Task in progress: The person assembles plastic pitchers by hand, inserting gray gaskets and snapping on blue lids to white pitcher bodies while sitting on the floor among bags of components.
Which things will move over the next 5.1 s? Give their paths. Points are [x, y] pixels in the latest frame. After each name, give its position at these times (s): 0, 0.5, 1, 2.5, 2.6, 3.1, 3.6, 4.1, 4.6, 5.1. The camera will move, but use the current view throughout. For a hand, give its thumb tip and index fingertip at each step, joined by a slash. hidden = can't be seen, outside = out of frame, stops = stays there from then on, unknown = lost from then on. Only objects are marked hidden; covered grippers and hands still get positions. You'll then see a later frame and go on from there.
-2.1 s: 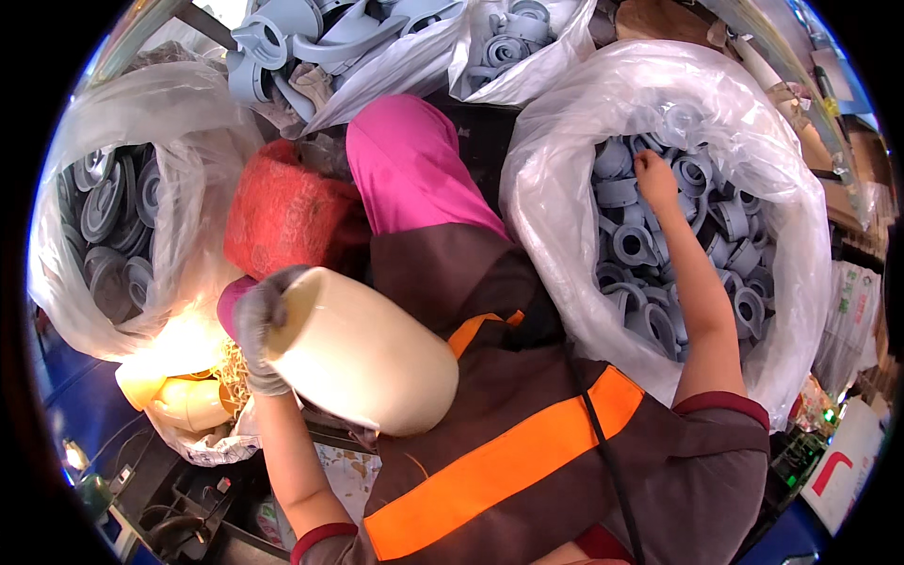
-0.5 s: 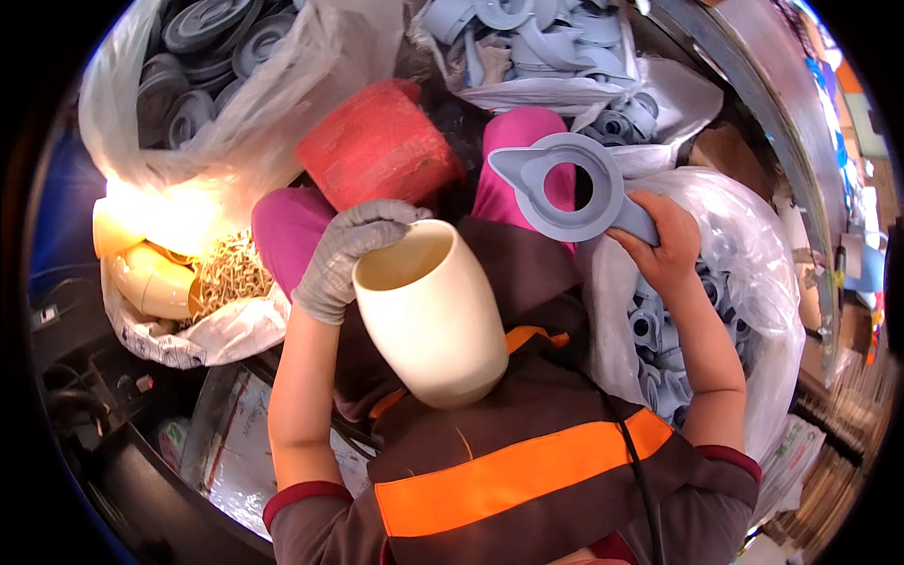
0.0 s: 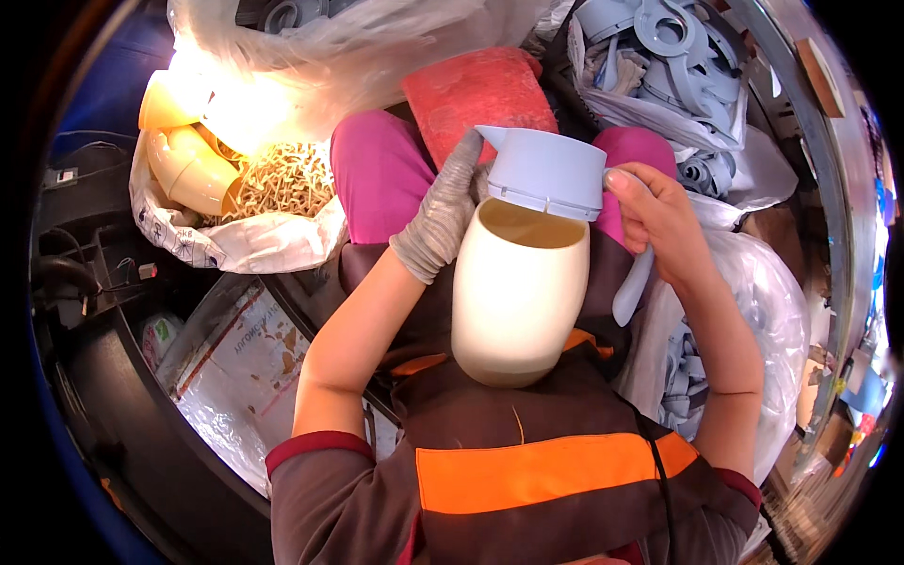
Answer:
cream pitcher body: [518, 294] [522, 300] [516, 312] [496, 128] [496, 128] [496, 128] [403, 146] [297, 182] [274, 162] [324, 143]
blue pitcher top with spout and handle: [545, 172] [545, 181] [539, 202] [530, 66] [530, 66] [530, 66] [549, 70] [203, 243] [193, 234] [220, 203]
tan ring-shaped roll: [819, 78] [819, 78] hidden [815, 48] hidden outside [815, 65] stops
left hand: [470, 130]/[529, 148] [487, 142]/[549, 165] [532, 216]/[543, 186] [371, 63]/[400, 68] [370, 68]/[396, 70] [376, 74]/[397, 73] [557, 107]/[526, 64] [185, 251]/[208, 221] [188, 254]/[209, 217] [215, 216]/[244, 182]
right hand: [614, 173]/[603, 186] [602, 178]/[599, 189] [593, 210]/[590, 210] unknown

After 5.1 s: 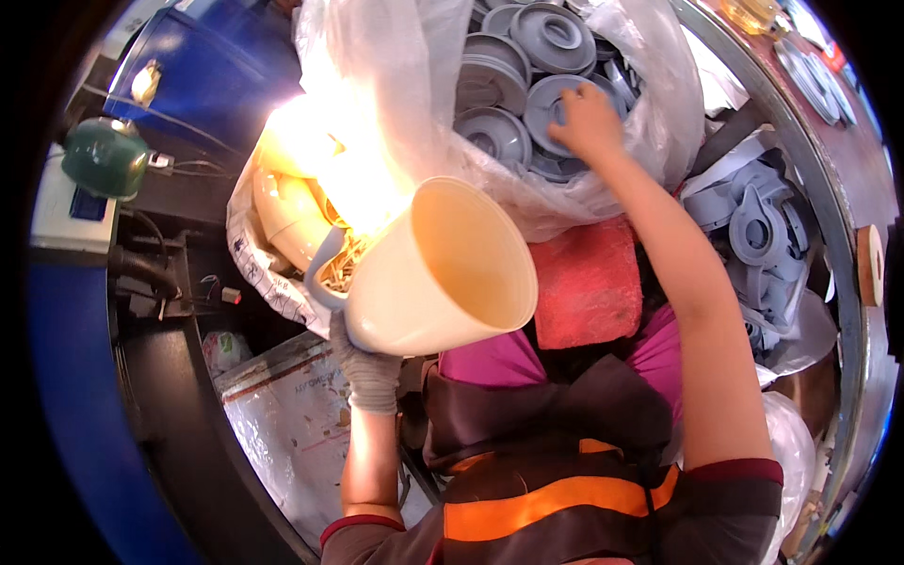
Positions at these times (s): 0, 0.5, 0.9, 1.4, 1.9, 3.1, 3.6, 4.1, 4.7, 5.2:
cream pitcher body: [441, 271] [487, 305] [551, 328] [772, 455] hidden hidden hidden hidden hidden hidden
blue pitcher top with spout and handle: [340, 308] [407, 328] [454, 369] [856, 400] hidden hidden hidden hidden hidden hidden
round gray pitcher base: [562, 113] [588, 319] hidden hidden hidden hidden hidden hidden hidden hidden
cream pitcher body: hidden hidden hidden hidden hidden hidden hidden hidden [250, 435] [280, 437]
left hand: [332, 315]/[362, 288] [393, 308]/[426, 292] [453, 399]/[444, 349] [495, 284]/[514, 278] [558, 302]/[563, 308] [563, 313]/[567, 321] [574, 312]/[577, 323] [582, 321]/[582, 326] [316, 354]/[305, 347] [292, 405]/[281, 400]
right hand: [562, 122]/[567, 90] [588, 353]/[592, 285] [584, 300]/[565, 295] [797, 487]/[767, 473] unknown

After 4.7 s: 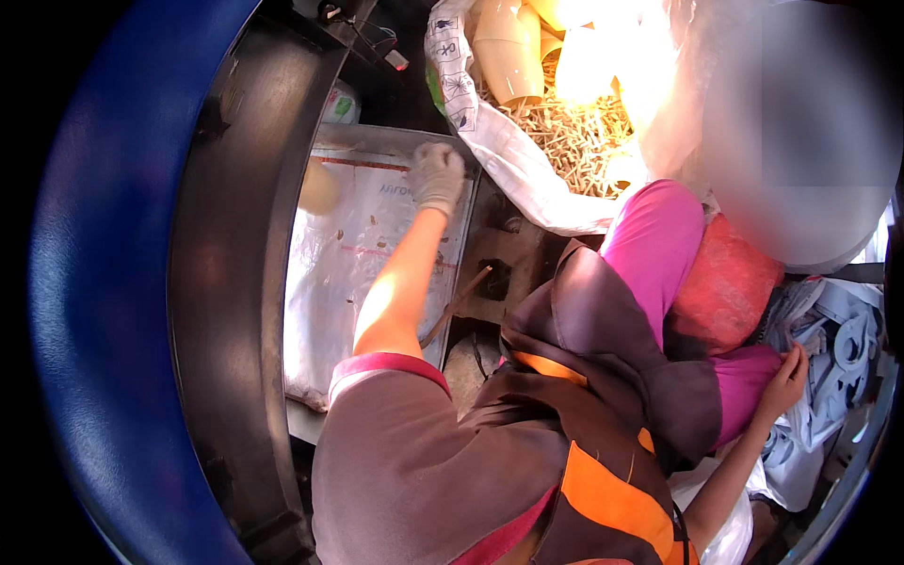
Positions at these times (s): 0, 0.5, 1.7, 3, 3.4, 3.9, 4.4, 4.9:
cream pitcher body: [318, 188] [344, 212] [682, 266] [706, 447] [717, 460] [752, 472] [725, 403] [728, 388]
blue pitcher top with spout and handle: hidden hidden hidden hidden hidden outside [763, 332] [739, 350]
left hand: [455, 158]/[445, 146] [378, 192]/[368, 182] [592, 287]/[575, 228] [716, 337]/[711, 345] [724, 348]/[727, 362] [746, 377]/[743, 396] [727, 351]/[736, 359] [719, 339]/[727, 345]
right hand: [796, 352]/[796, 344] [795, 355]/[797, 346] [740, 331]/[759, 291] [673, 534]/[664, 539] [627, 501]/[635, 501] [737, 550]/[737, 538] [750, 410]/[763, 397] [735, 370]/[766, 353]

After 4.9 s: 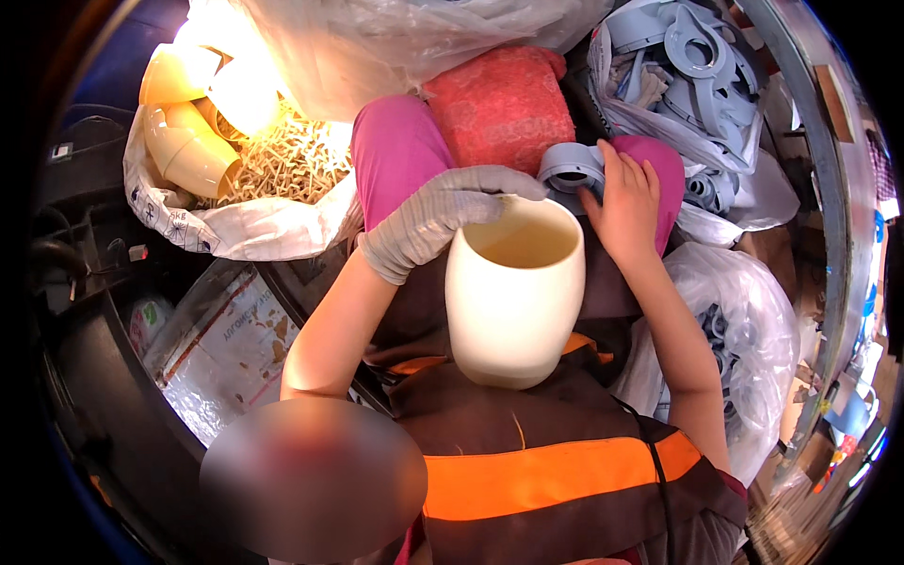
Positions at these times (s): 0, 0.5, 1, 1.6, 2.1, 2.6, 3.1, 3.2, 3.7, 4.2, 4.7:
cream pitcher body: [514, 291] [521, 299] [514, 307] [519, 296] [520, 304] [524, 319] [521, 321] [528, 326] [531, 215] [515, 139] [515, 139]
blue pitcher top with spout and handle: [572, 169] [545, 178] [531, 199] [549, 167] [539, 192] [555, 216] [562, 231] [587, 237] [652, 153] [560, 76] [560, 76]
left hand: [505, 206]/[535, 192] [539, 195]/[542, 138] [500, 210]/[524, 183] [491, 191]/[521, 185] [480, 176]/[537, 175] [516, 229]/[539, 214] [483, 213]/[496, 227] [477, 222]/[490, 234] [503, 123]/[510, 163] [422, 51]/[431, 71] [403, 59]/[420, 61]
right hand: [591, 185]/[605, 142] [557, 211]/[544, 110] [602, 219]/[595, 184] [622, 170]/[598, 183] [599, 184]/[588, 176] [608, 223]/[600, 213] [622, 242]/[617, 229] [639, 258]/[635, 241] [691, 204]/[700, 169] [698, 79]/[716, 40] unknown

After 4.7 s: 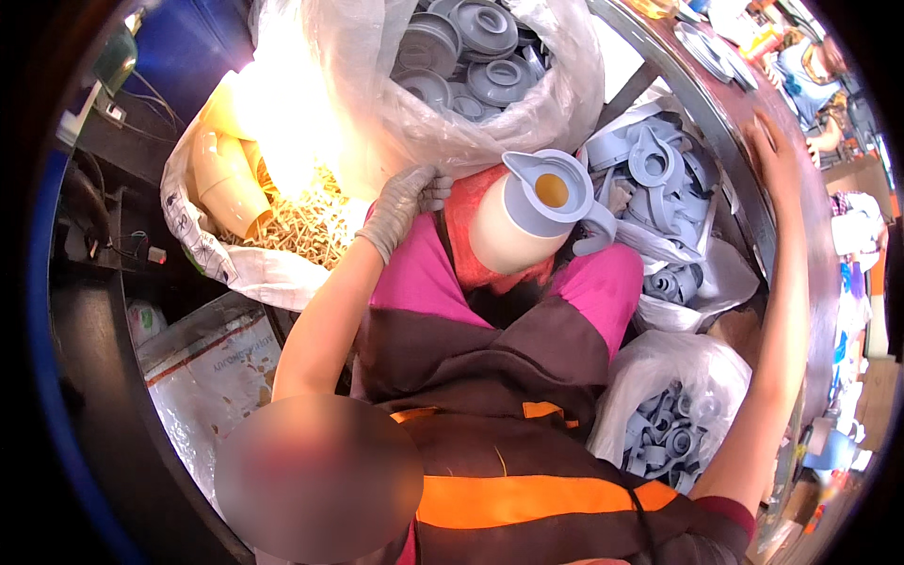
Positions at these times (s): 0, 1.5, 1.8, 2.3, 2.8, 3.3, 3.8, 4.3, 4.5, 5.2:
tan ring-shaped roll: [764, 137] [770, 170] stops
cream pitcher body: [508, 237] [363, 244] [379, 208] [434, 211] [439, 243] [503, 256] [853, 314] [872, 192] [872, 192] hidden
blue pitcher top with spout and handle: [548, 192] [267, 260] [309, 243] [336, 242] [345, 252] [382, 241] [881, 319] hidden hidden hidden
round gray pitcher base: hidden [429, 90] [443, 140] [529, 174] [542, 233] hidden hidden hidden hidden hidden
left hand: [435, 163]/[446, 166] [255, 247]/[278, 233] [290, 229]/[319, 215] [316, 224]/[343, 209] [331, 227]/[361, 218] [394, 256]/[398, 223] [502, 208]/[509, 206] [496, 257]/[503, 253] [478, 247]/[487, 246] [387, 246]/[400, 237]
right hand: [758, 132]/[766, 112] [448, 94]/[462, 89] [476, 208]/[482, 157] [519, 209]/[544, 150] [548, 275]/[544, 200] [556, 226]/[542, 221] [834, 426]/[823, 398] [836, 220]/[853, 239] [831, 201]/[854, 222] [597, 215]/[591, 220]

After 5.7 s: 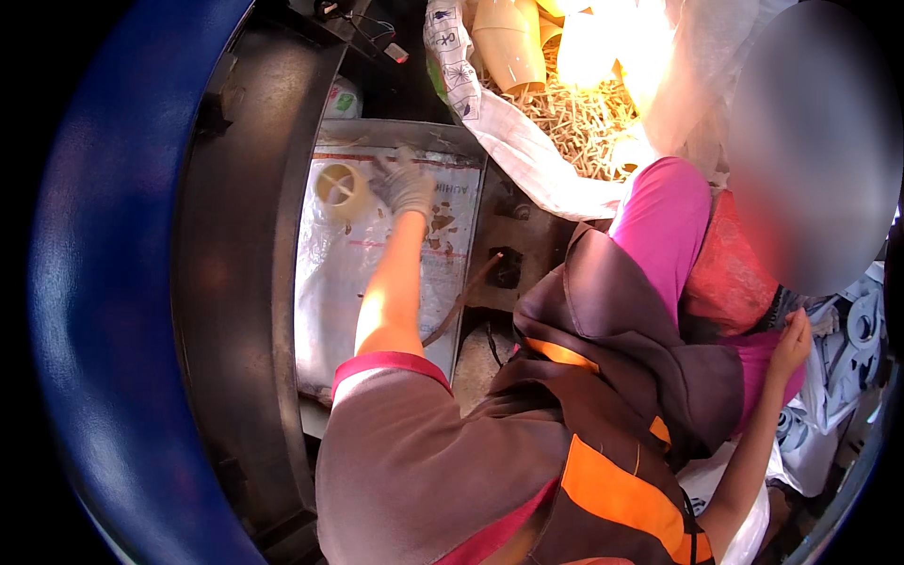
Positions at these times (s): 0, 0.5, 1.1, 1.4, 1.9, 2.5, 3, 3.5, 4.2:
cream pitcher body: [339, 191] [433, 147] [721, 373] [706, 391] [720, 395] [704, 410] [717, 398] [693, 389] [761, 458]
cross-shaped plastic sprue: [335, 184] [428, 193] [764, 287] [771, 330] [763, 279] hidden hidden hidden hidden
left hand: [425, 171]/[404, 147] [423, 149]/[405, 147] [686, 342]/[727, 302] [718, 349]/[722, 334] [759, 193]/[710, 236] [703, 81]/[675, 136] [745, 305]/[732, 311] [727, 302]/[728, 314] [773, 407]/[778, 402]
right hand: [802, 314]/[788, 321] [790, 308]/[777, 314] [708, 351]/[749, 304] [727, 371]/[743, 343] [721, 398]/[729, 388] [731, 376]/[720, 366] [784, 446]/[761, 441] [643, 499]/[642, 501] [785, 490]/[765, 504]

